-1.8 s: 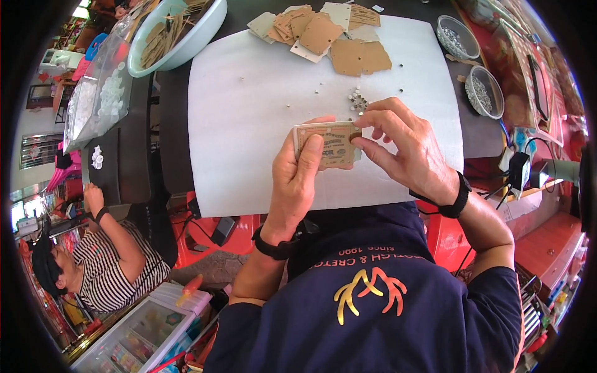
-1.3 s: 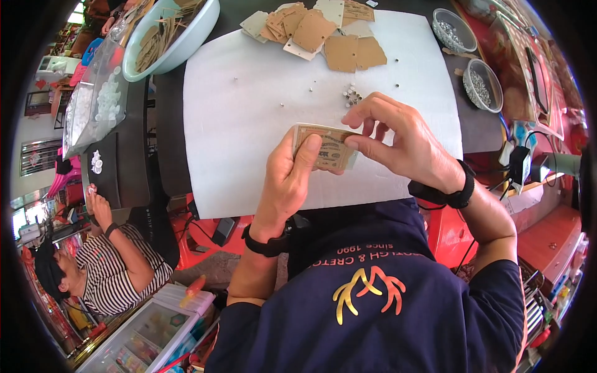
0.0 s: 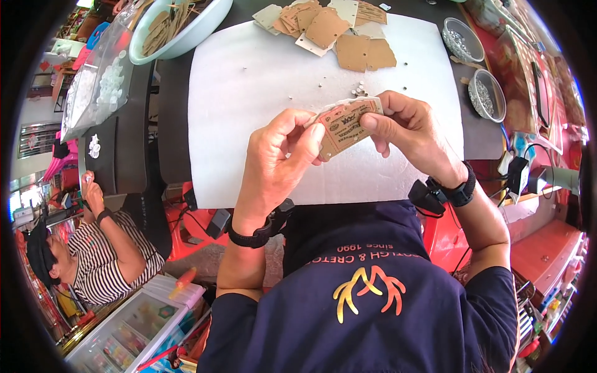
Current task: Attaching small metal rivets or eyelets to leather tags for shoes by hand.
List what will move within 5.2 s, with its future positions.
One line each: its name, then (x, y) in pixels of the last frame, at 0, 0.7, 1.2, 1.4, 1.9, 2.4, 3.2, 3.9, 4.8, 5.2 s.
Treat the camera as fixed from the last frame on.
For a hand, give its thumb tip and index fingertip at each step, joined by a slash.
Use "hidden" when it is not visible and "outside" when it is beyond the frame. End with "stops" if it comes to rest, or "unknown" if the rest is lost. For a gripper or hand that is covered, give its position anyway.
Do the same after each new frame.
stack of printed brown leather tags: (345, 127) (357, 138) (351, 126) (351, 127) (348, 128) (352, 129) (363, 140) (356, 126) (353, 121) (348, 126)
left hand: (318, 128)/(324, 128) (328, 136)/(343, 127) (312, 125)/(329, 116) (313, 122)/(327, 112) (310, 121)/(328, 109) (319, 121)/(334, 110) (336, 132)/(346, 116) (324, 119)/(332, 107) (327, 118)/(329, 108) (322, 118)/(321, 112)
right hand: (370, 116)/(362, 117) (388, 117)/(352, 116) (380, 115)/(365, 125) (381, 117)/(362, 124) (384, 117)/(361, 125) (387, 116)/(365, 120) (398, 123)/(372, 131) (386, 118)/(367, 124) (378, 116)/(366, 122) (373, 116)/(360, 128)

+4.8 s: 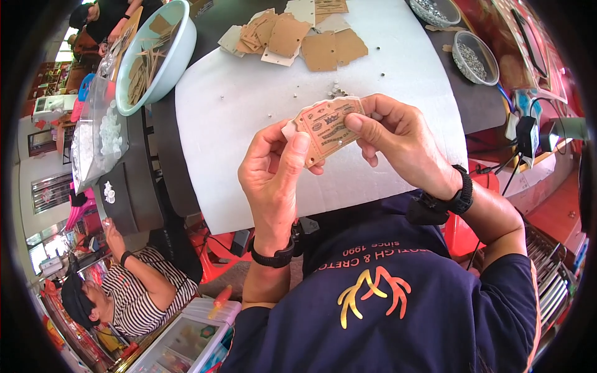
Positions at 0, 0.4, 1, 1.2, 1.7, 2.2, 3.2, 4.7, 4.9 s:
stack of printed brown leather tags: (326, 128) (322, 134) (301, 160) (285, 170) (280, 174) (297, 163) (344, 166) (337, 154) (328, 150)
small metal rivet post: (295, 95) (295, 95) (295, 95) (295, 95) (296, 97) (285, 112) hidden hidden hidden
left hand: (296, 133)/(299, 121) (292, 134)/(293, 127) (278, 162)/(281, 154) (257, 172)/(260, 164) (256, 178)/(258, 169) (272, 161)/(276, 153) (329, 157)/(328, 154) (325, 148)/(320, 149) (322, 142)/(316, 142)
right hand: (351, 116)/(344, 124) (344, 118)/(338, 131) (315, 140)/(316, 157) (302, 136)/(310, 148) (299, 92)/(309, 88) (292, 105)/(297, 106) (338, 141)/(341, 143) (335, 139)/(334, 135) (335, 135)/(334, 130)

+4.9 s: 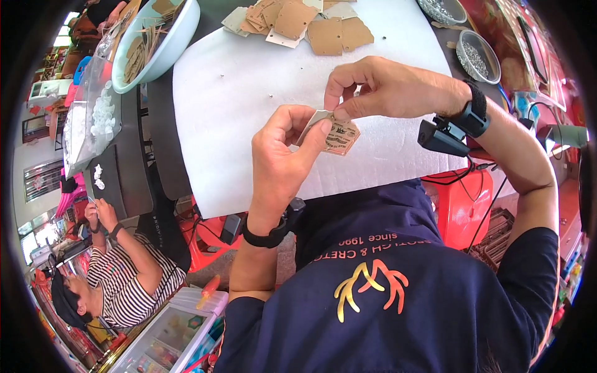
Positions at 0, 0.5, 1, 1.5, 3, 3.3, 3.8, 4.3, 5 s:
stack of printed brown leather tags: (333, 132) (328, 135) (326, 157) (311, 154) (335, 129) (334, 129) (329, 128) (334, 136) (336, 140)
small silver rivet cap: (394, 111) (394, 111) (394, 111) (394, 111) (344, 108) (339, 108) hidden hidden (335, 117)
left hand: (327, 123)/(321, 124) (315, 117)/(317, 112) (315, 139)/(316, 131) (298, 135)/(299, 130) (330, 118)/(328, 112) (330, 117)/(329, 113) (329, 119)/(325, 112) (332, 126)/(325, 124) (325, 123)/(320, 118)
right hand: (341, 117)/(339, 112) (332, 104)/(331, 103) (345, 143)/(345, 138) (407, 108)/(406, 104) (357, 112)/(355, 107) (350, 113)/(348, 108) (346, 111)/(345, 101) (348, 124)/(349, 113) (344, 118)/(341, 116)

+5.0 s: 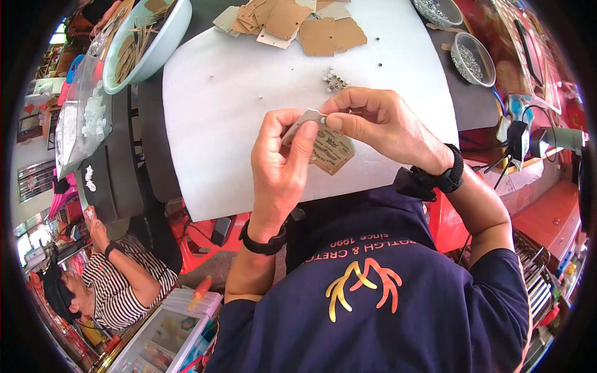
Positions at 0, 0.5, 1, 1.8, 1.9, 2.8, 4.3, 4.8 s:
stack of printed brown leather tags: (323, 144) (302, 135) (274, 144) (232, 161) (232, 161) (245, 141) (267, 129) (274, 129)
small silver rivet cap: (323, 120) (292, 108) (264, 120) (219, 144) (219, 143) (236, 118) (253, 104) (264, 106)
left hand: (312, 126)/(308, 121) (277, 118)/(280, 110) (283, 138)/(278, 118) (236, 158)/(229, 142) (236, 157)/(228, 141) (252, 134)/(245, 117) (268, 125)/(269, 109) (277, 125)/(276, 110)
right hand: (331, 121)/(329, 119) (333, 139)/(338, 149) (312, 142)/(316, 149) (261, 93)/(272, 88) (262, 93)/(272, 88) (266, 100)/(272, 100) (294, 114)/(288, 127) (301, 114)/(299, 118)

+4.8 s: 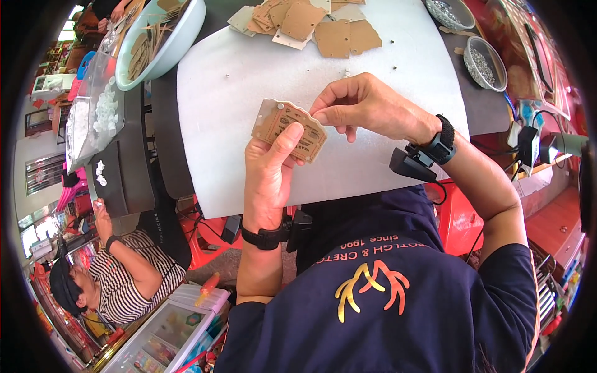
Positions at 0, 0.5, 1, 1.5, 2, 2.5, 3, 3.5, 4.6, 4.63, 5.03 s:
stack of printed brown leather tags: (290, 130) (286, 134) (293, 134) (302, 137) (304, 138) (304, 138) (299, 137) (297, 137) (293, 132) (296, 135) (297, 140)
small silver rivet cap: (280, 106) (274, 111) (293, 108) (311, 113) (313, 117) (313, 116) (306, 116) (302, 114) (289, 109) (289, 111) (284, 119)
left hand: (293, 126)/(292, 110) (292, 134)/(291, 112) (307, 131)/(302, 112) (318, 139)/(315, 116) (320, 143)/(317, 121) (321, 141)/(317, 120) (313, 140)/(308, 117) (311, 138)/(304, 115) (304, 124)/(303, 108) (304, 124)/(304, 111) (300, 133)/(303, 119)
right hand: (318, 116)/(315, 119) (317, 113)/(318, 122) (319, 114)/(322, 124) (331, 123)/(330, 133) (332, 126)/(331, 137) (332, 127)/(331, 136) (330, 126)/(326, 135) (330, 137)/(324, 139) (329, 133)/(332, 138) stops

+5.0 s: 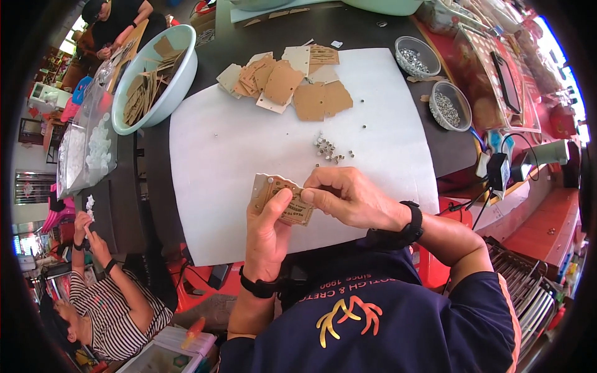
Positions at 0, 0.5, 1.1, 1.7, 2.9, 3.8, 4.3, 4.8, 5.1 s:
stack of printed brown leather tags: (282, 199) (277, 197) (279, 200) (279, 200) (297, 191) (298, 195) (300, 194) (306, 191) (309, 197)
small silver rivet cap: (271, 180) (267, 180) (269, 183) (269, 182) (295, 176) (299, 181) (305, 181) (311, 177) hidden
small silver rivet cap: (364, 126) (364, 126) (365, 128) (365, 130) (315, 181) (315, 185) hidden hidden hidden
left hand: (284, 192)/(286, 180) (282, 190)/(281, 181) (281, 193)/(282, 185) (282, 191)/(283, 184) (308, 185)/(304, 177) (311, 191)/(306, 184) (313, 193)/(311, 183) (317, 194)/(314, 181) (320, 200)/(316, 186)
right hand: (308, 193)/(310, 198) (336, 163)/(334, 164) (373, 128)/(377, 127) (375, 130)/(378, 128) (324, 182)/(324, 177) (323, 190)/(324, 180) (327, 190)/(326, 181) (331, 186)/(332, 179) (332, 192)/(334, 184)

